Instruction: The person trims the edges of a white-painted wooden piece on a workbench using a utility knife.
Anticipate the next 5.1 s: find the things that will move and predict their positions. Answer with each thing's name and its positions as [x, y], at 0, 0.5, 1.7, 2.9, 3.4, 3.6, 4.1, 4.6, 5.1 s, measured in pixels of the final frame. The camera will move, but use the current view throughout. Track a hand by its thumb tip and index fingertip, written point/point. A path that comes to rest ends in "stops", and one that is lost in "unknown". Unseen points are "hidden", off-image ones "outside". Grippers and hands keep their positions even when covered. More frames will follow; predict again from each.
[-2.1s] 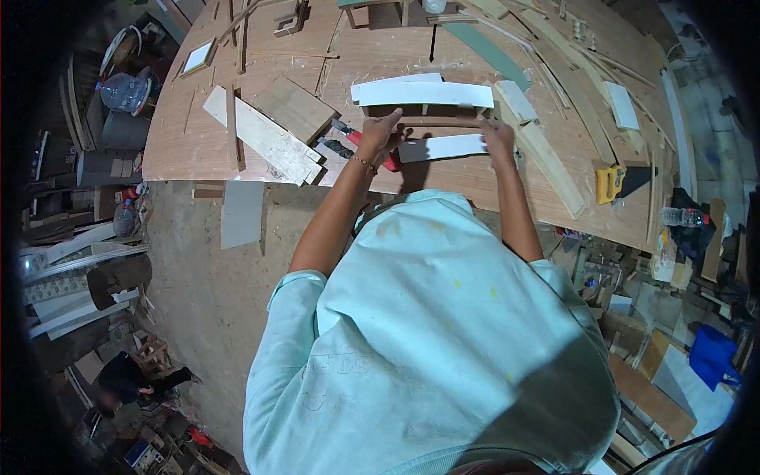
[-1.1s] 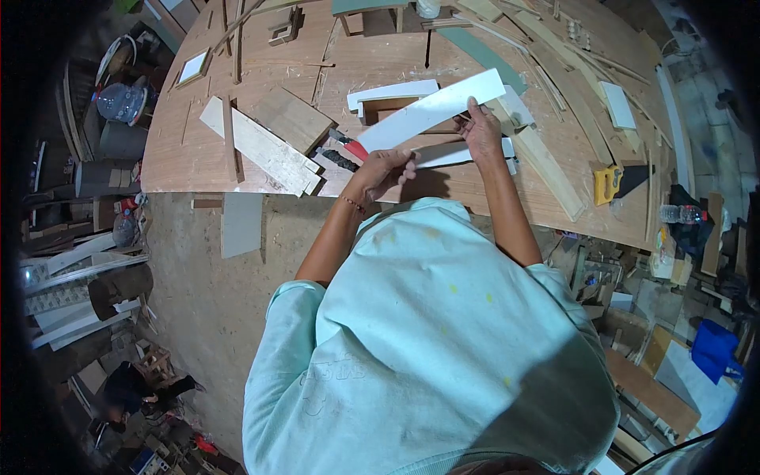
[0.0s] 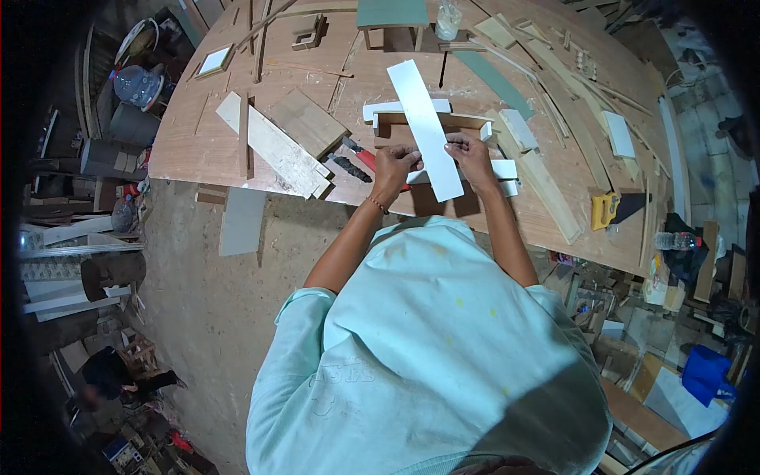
wide white-painted wooden panel: [425, 129] [428, 130] [419, 136] [439, 135] [438, 141] [437, 139] [438, 135] stops
left hand: [417, 152]/[421, 153] [421, 154]/[423, 153] [412, 153]/[413, 149] [379, 141]/[355, 123] [377, 142]/[373, 143] [380, 145]/[377, 144] [379, 150]/[376, 143] [379, 146]/[376, 137] [379, 142]/[377, 133]
right hand: [444, 146]/[444, 139] [448, 141]/[447, 133] [447, 147]/[445, 141] [491, 145]/[492, 137] [491, 148]/[495, 139] [490, 149]/[498, 141] [489, 146]/[499, 142] [486, 142]/[497, 137] [485, 142]/[498, 135]

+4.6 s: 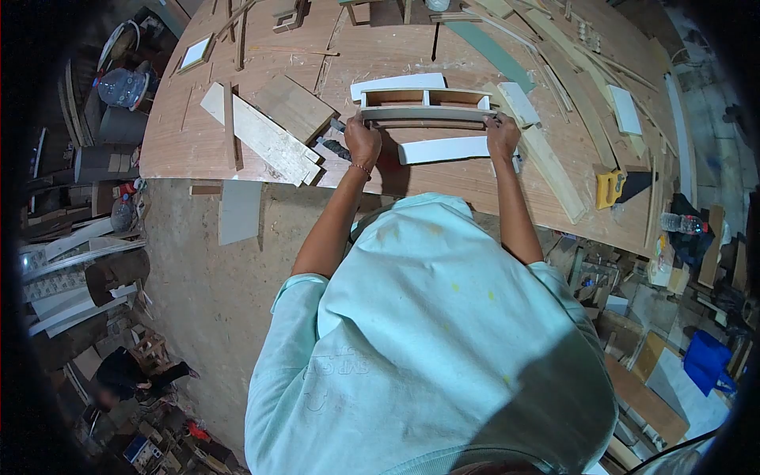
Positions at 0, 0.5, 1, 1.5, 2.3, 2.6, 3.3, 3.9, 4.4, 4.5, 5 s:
narrow white-painted wooden strip: [449, 148] [449, 148] [449, 148] [449, 148] [454, 144] [464, 89] [409, 91] [425, 93] stops
left hand: [369, 127]/[366, 118] [369, 123]/[366, 113] [369, 122]/[364, 111] [393, 140]/[366, 123] [415, 164]/[413, 127] [424, 141]/[398, 111] [408, 104]/[408, 104] [355, 105]/[350, 96] stops
right hand: [484, 118]/[496, 112] [483, 118]/[496, 110] [481, 119]/[491, 117] [486, 129]/[504, 121] [472, 161]/[478, 125] [479, 108]/[500, 100] [431, 131]/[438, 92] [443, 110]/[435, 80] [439, 111]/[429, 84] [438, 110]/[428, 84] [448, 114]/[442, 84]

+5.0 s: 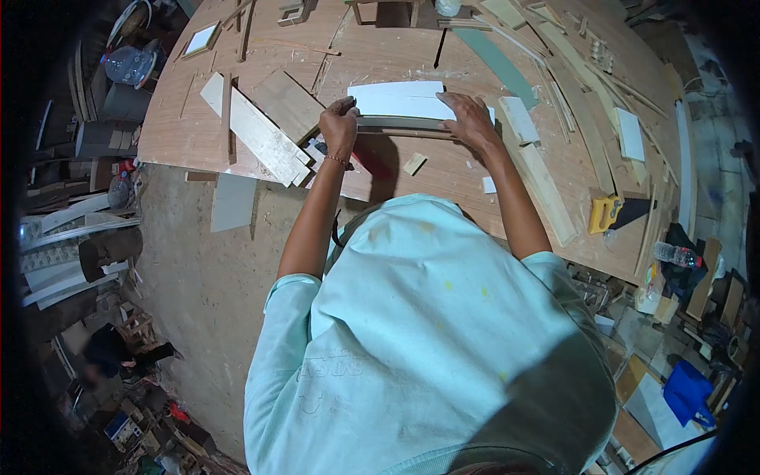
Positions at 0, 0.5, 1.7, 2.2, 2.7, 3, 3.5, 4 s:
left hand: [354, 108]/[350, 98] [353, 111]/[349, 101] [364, 123]/[365, 91] [362, 119]/[366, 93] [358, 123]/[358, 92] [353, 122]/[352, 91] [360, 119]/[356, 88] [362, 118]/[356, 91]
right hand: [443, 126]/[440, 95] [444, 125]/[438, 95] [480, 129]/[480, 96] [484, 131]/[482, 102] [484, 134]/[486, 101] [480, 128]/[483, 99] [469, 128]/[478, 95] [471, 130]/[479, 99]

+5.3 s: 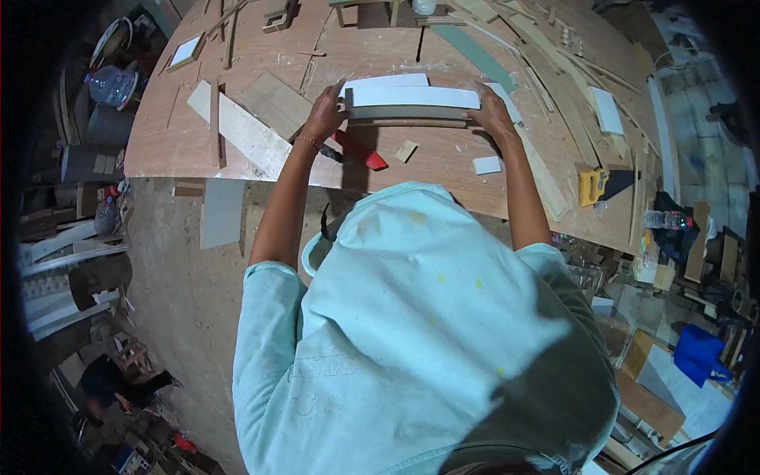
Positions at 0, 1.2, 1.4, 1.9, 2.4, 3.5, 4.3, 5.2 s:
narrow white-painted wooden strip: [416, 96] [412, 97] [412, 96] [410, 96] [406, 96] [398, 96] stops
small white-faced wood block: [348, 97] [341, 105] [340, 107] [341, 111] [341, 103] [343, 103] [342, 100] [336, 114]
left hand: [348, 110]/[344, 79] [350, 116]/[350, 101] [351, 119]/[351, 102] [345, 123]/[346, 106] [348, 119]/[338, 96] [346, 118]/[333, 96] [347, 119]/[337, 94] [341, 129]/[326, 118]
right hand: [467, 113]/[475, 81] [475, 92]/[474, 97] [476, 90]/[472, 96] [485, 95]/[476, 104] [492, 99]/[484, 104] [441, 87]/[454, 68] [363, 112]/[361, 83] [375, 102]/[369, 76]

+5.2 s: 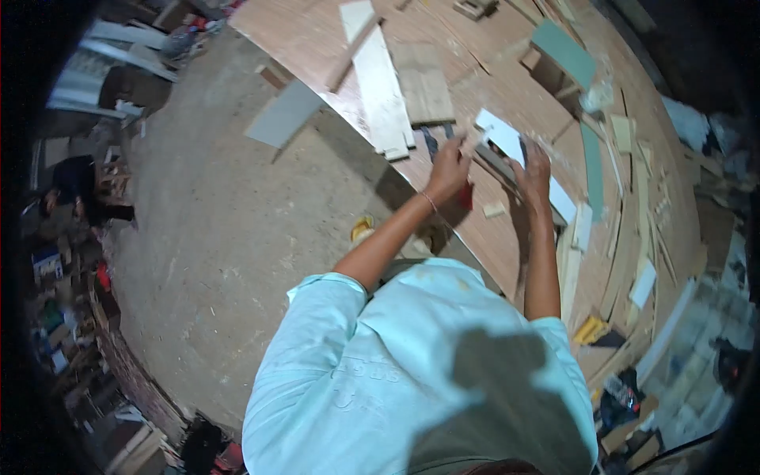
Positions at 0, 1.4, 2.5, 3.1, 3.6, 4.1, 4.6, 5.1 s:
narrow white-painted wooden strip: [531, 171] [490, 190] [432, 184] [394, 125] [378, 107] [384, 110] [395, 97] [399, 107]
red utility knife: [464, 190] [464, 190] [455, 159] [430, 125] [418, 94] [412, 100] [410, 95] [451, 147]
small white-faced wood block: [473, 140] hidden hidden hidden hidden [436, 103] stops
wide brown wooden board: [424, 83] [424, 83] [424, 83] [422, 82] [437, 61] stops
left hand: [468, 156]/[462, 135] [486, 188]/[486, 180] [428, 172]/[424, 172] [389, 119]/[385, 128] [380, 109]/[372, 114] [382, 114]/[373, 121] [388, 102]/[379, 103] [429, 144]/[428, 138]
right hand: [509, 159]/[522, 136] [492, 160]/[497, 153] [449, 179]/[462, 160] [418, 134]/[431, 136] [406, 104]/[423, 111] [396, 120]/[412, 120] [399, 112]/[416, 109] [435, 160]/[452, 158]

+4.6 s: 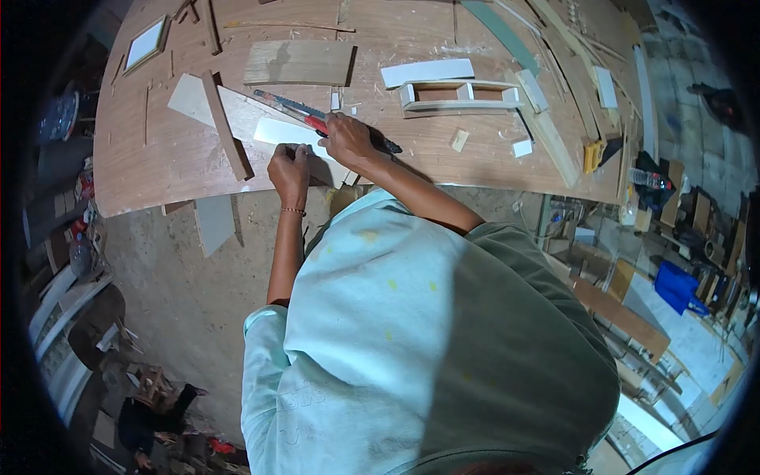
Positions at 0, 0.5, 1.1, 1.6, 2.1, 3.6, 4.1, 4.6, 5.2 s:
narrow white-painted wooden strip: [309, 139] [320, 144] [331, 147] [331, 147] [331, 147] [301, 143] [304, 145] [312, 142] [314, 136]
red utility knife: [317, 123] [389, 130] [390, 124] [383, 107] [355, 101] [296, 126] stops
small white-faced wood block: [336, 101] [336, 101] [337, 97] [337, 93] [330, 123] [262, 125] [263, 128] [263, 126] [258, 136]
left hand: [303, 144]/[295, 151] [369, 143]/[363, 140] [334, 109]/[328, 105] [339, 100]/[331, 100] [340, 127]/[326, 114] [267, 131]/[256, 121] [267, 136]/[254, 124] [269, 135]/[257, 121] [265, 142]/[250, 126]
right hand: [320, 143]/[330, 127] [383, 149]/[394, 135] [386, 141]/[396, 131] [374, 124]/[384, 119] [337, 117]/[341, 116] [289, 138]/[307, 128] [295, 153]/[304, 128] [285, 146]/[298, 124] [294, 151]/[297, 124]

